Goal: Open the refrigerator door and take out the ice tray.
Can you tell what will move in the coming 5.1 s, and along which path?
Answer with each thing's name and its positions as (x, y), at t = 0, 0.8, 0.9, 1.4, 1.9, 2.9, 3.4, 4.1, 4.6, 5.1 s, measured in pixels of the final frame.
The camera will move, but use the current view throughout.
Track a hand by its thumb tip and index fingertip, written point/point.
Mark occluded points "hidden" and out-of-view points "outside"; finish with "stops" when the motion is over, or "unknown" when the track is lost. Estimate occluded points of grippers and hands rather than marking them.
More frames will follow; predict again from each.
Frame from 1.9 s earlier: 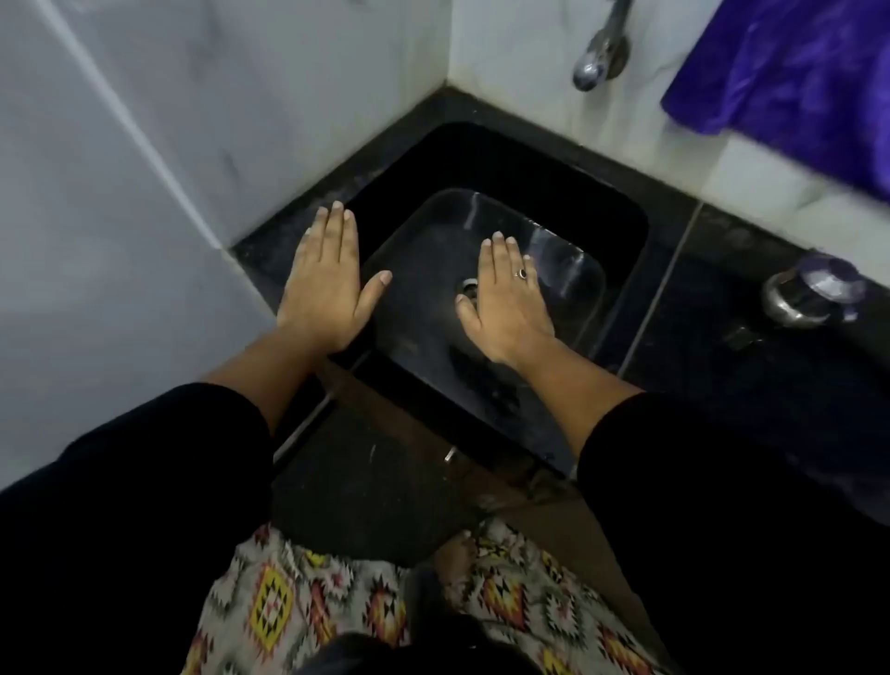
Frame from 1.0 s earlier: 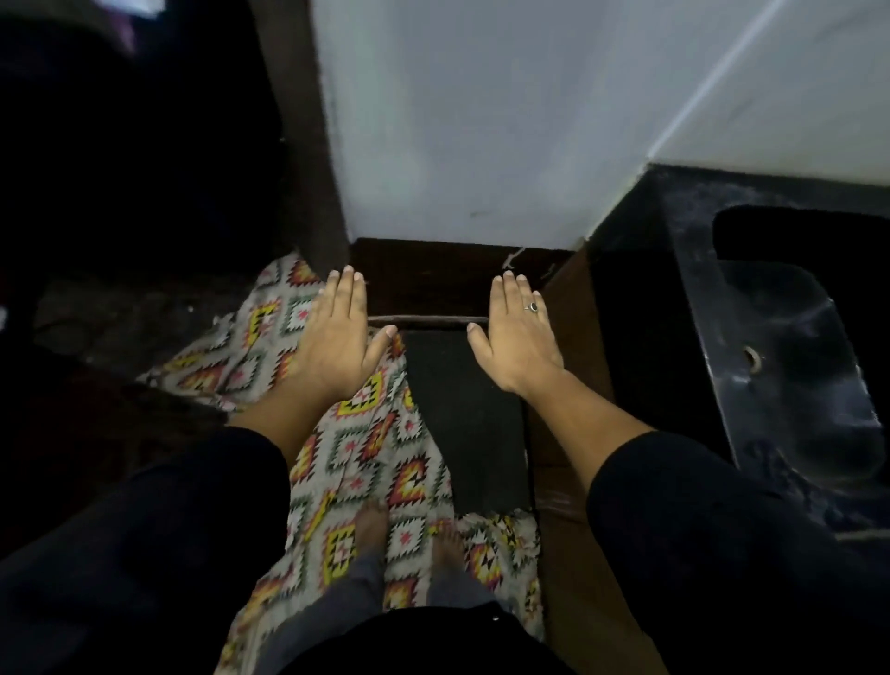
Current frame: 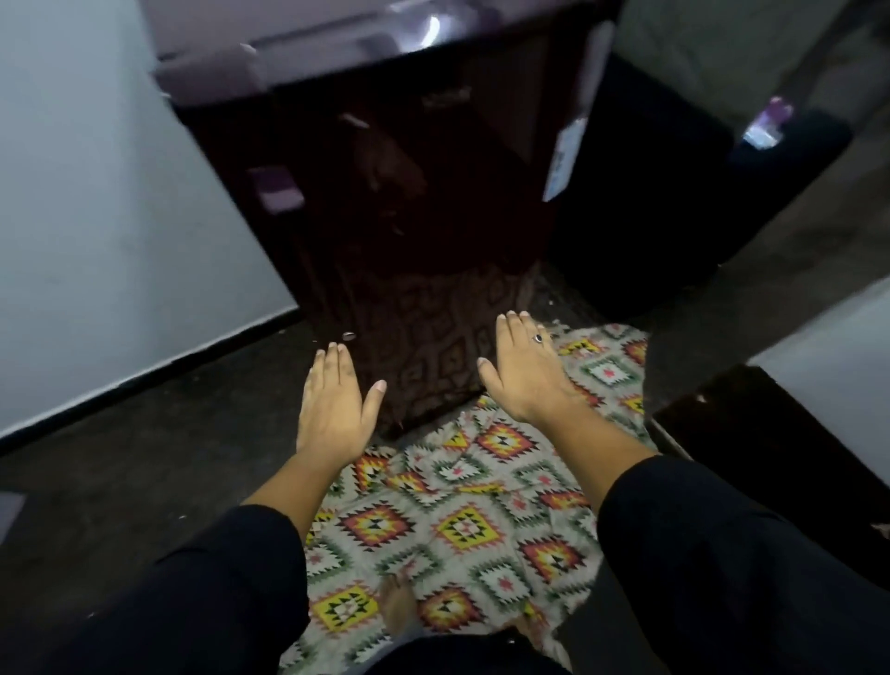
maroon refrigerator door: (424, 216) (468, 197) (469, 198) (471, 209) (490, 266) (597, 315) (618, 296) (626, 300) (656, 268) (656, 268)
left hand: (370, 379)/(329, 348) (209, 120)/(146, 40) (216, 107)/(163, 24) (226, 136)/(199, 59) (400, 274)/(383, 179) outside outside outside (575, 268)/(565, 194) (380, 217)/(352, 165)
right hand: (475, 352)/(498, 311) (268, 184)/(292, 243) (260, 177)/(293, 235) (294, 203)/(287, 251) (468, 294)/(468, 346) outside outside outside (657, 277)/(683, 201) (459, 201)/(462, 151)

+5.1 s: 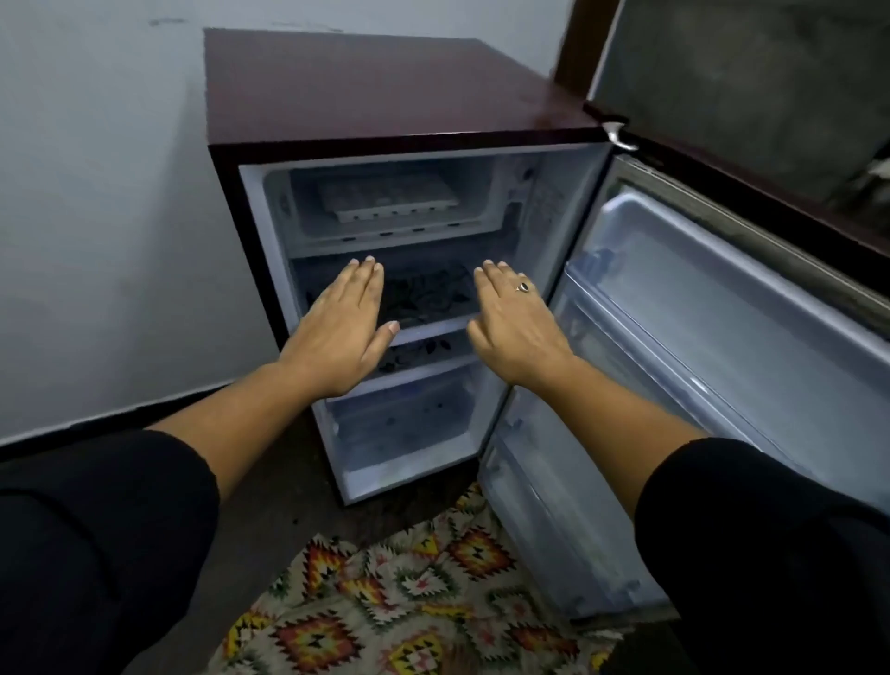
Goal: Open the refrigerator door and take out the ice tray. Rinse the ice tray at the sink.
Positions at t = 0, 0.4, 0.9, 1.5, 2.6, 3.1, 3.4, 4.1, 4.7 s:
white plastic ice tray: (389, 195) (389, 195) (389, 195) (396, 206) (418, 300) (433, 451) (521, 554) outside outside
left hand: (392, 317)/(373, 261) (383, 256)/(355, 220) (370, 219)/(333, 193) (362, 214)/(333, 199) (333, 292)/(359, 287) (325, 419)/(352, 414) (421, 472)/(441, 478) (863, 660)/(862, 672) outside
right hand: (475, 312)/(484, 264) (451, 252)/(456, 221) (432, 212)/(452, 190) (455, 192)/(455, 212) (505, 271)/(486, 292) (557, 446)/(523, 467) (671, 572)/(620, 585) outside unknown

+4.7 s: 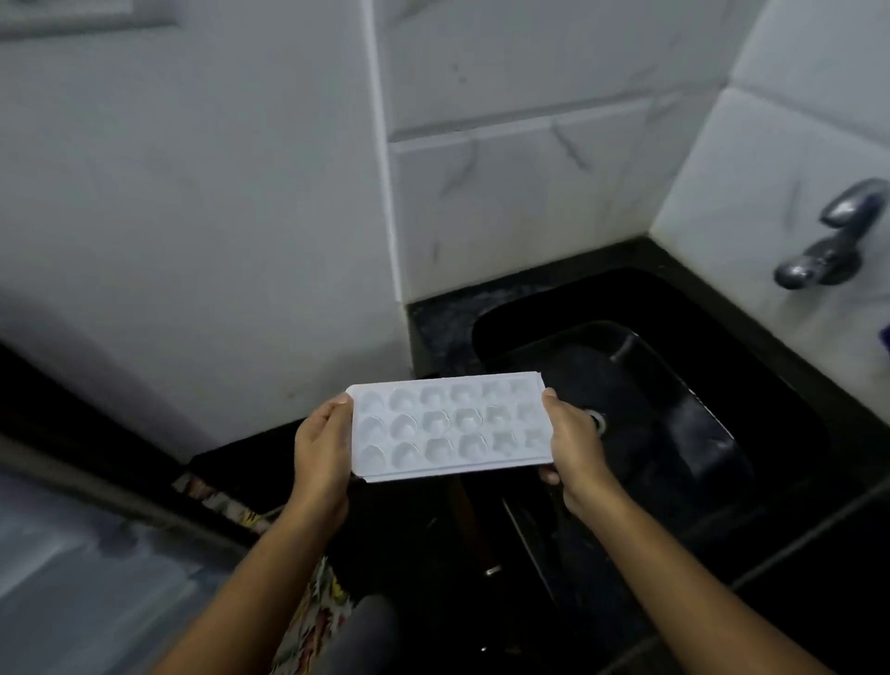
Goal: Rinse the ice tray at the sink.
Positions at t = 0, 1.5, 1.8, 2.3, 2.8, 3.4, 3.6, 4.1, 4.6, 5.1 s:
white plastic ice tray: (449, 425) (637, 345) (661, 328) (661, 337) (647, 332) (641, 323) (641, 320) (641, 324) (654, 310) (683, 315)
left hand: (356, 396)/(377, 399) (580, 301)/(594, 299) (600, 285)/(596, 297) (610, 276)/(613, 297) (604, 281)/(621, 297) (605, 265)/(619, 286) (602, 265)/(624, 285) (600, 268)/(616, 291) (616, 259)/(640, 278) (638, 260)/(660, 281)
right hand: (550, 393)/(522, 413) (702, 411)/(705, 397) (744, 386)/(719, 400) (739, 398)/(732, 387) (707, 390)/(723, 377) (810, 269)/(792, 277) (801, 258)/(792, 272) (797, 286)/(772, 305) (737, 348)/(716, 344) (767, 355)/(746, 347)

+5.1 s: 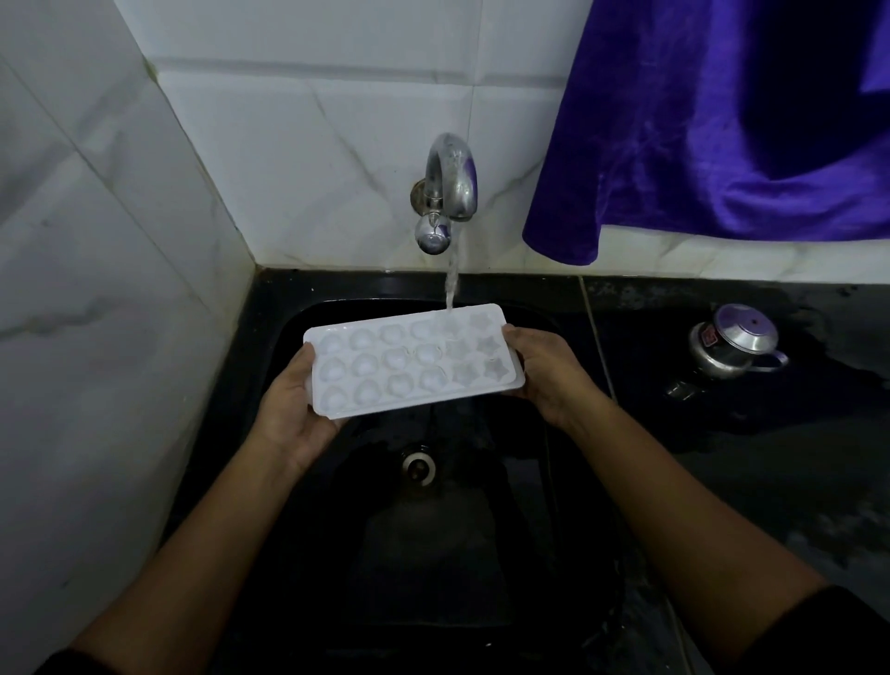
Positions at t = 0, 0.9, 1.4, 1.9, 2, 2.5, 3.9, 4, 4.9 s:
white plastic ice tray: (413, 360) (517, 349) (495, 329) (433, 330) (418, 331) (379, 335) (515, 328) (504, 335) (369, 358)
left hand: (310, 344)/(353, 339) (420, 319)/(454, 323) (402, 299)/(437, 304) (334, 311)/(374, 310) (320, 313)/(361, 311) (275, 324)/(319, 319) (426, 301)/(458, 306) (414, 309)/(448, 313) (269, 346)/(315, 341)
right hand: (500, 332)/(482, 340) (606, 331)/(584, 335) (580, 312)/(562, 317) (514, 305)/(497, 312) (501, 305)/(485, 312) (462, 301)/(449, 310) (598, 314)/(577, 319) (587, 318)/(568, 324) (431, 225)/(430, 251)

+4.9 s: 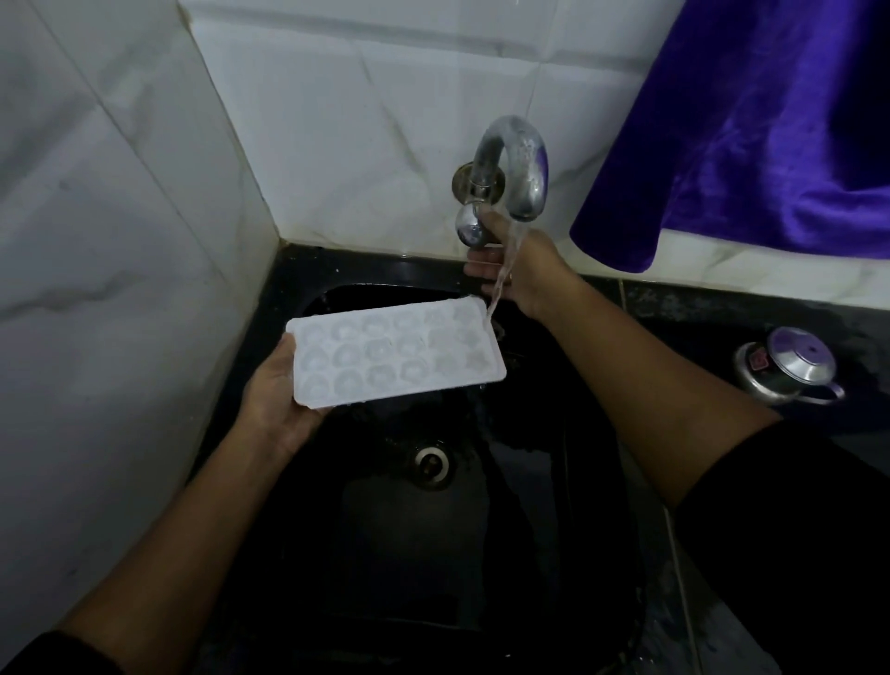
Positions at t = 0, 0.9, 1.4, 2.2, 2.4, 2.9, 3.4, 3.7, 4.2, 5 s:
white plastic ice tray: (395, 352) (425, 420) (446, 444) (469, 497) (449, 491) (397, 482) (400, 475) (404, 453) (419, 444) (427, 450)
left hand: (292, 332)/(340, 330) (317, 385)/(370, 390) (320, 415)/(368, 405) (326, 469)/(382, 469) (306, 456)/(367, 462) (271, 430)/(323, 439) (276, 428)/(321, 431) (285, 422)/(335, 413) (312, 413)/(352, 404) (313, 425)/(362, 415)
right hand: (476, 216)/(469, 243) (528, 401)/(509, 405) (561, 411)/(551, 405) (542, 461)/(530, 437) (526, 452)/(519, 435) (479, 456)/(481, 436) (466, 441)/(479, 432) (473, 424)/(483, 409) (490, 414)/(487, 405) (491, 421)/(491, 394)

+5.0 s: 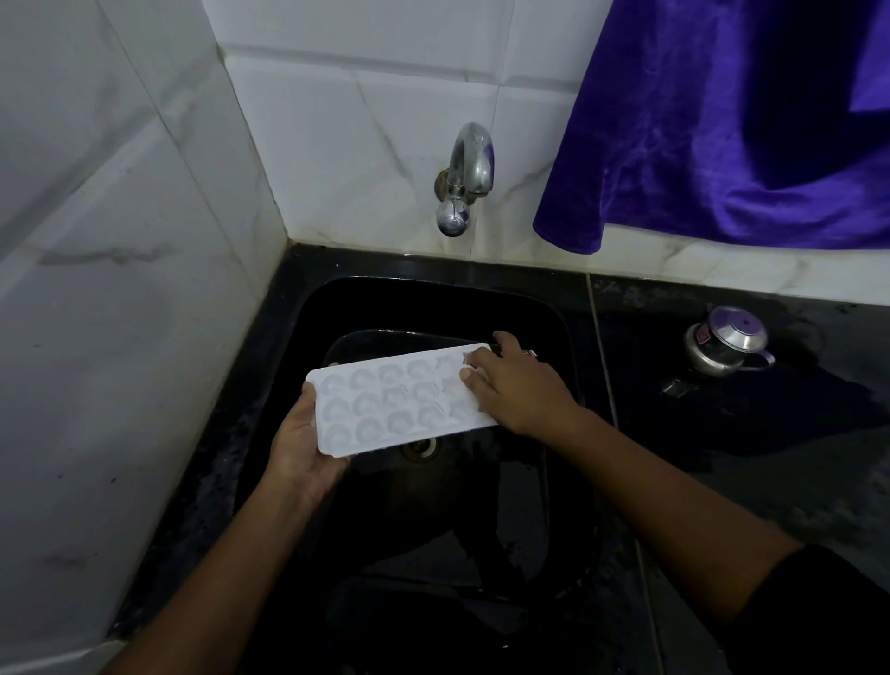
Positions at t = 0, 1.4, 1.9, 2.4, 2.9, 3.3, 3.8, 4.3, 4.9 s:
left hand: (312, 376)/(354, 369) (318, 362)/(357, 352) (319, 363)/(355, 354) (316, 369)/(356, 360) (322, 370)/(351, 359) (321, 372)/(351, 363) (324, 376)/(357, 364) (337, 371)/(374, 361) (340, 366)/(381, 361)
right hand: (462, 373)/(465, 357) (458, 357)/(464, 351) (464, 360)/(468, 367) (464, 365)/(469, 358) (471, 369)/(473, 360) (469, 365)/(474, 359) (464, 370)/(476, 372) (456, 377)/(459, 371) (455, 367)/(457, 363)

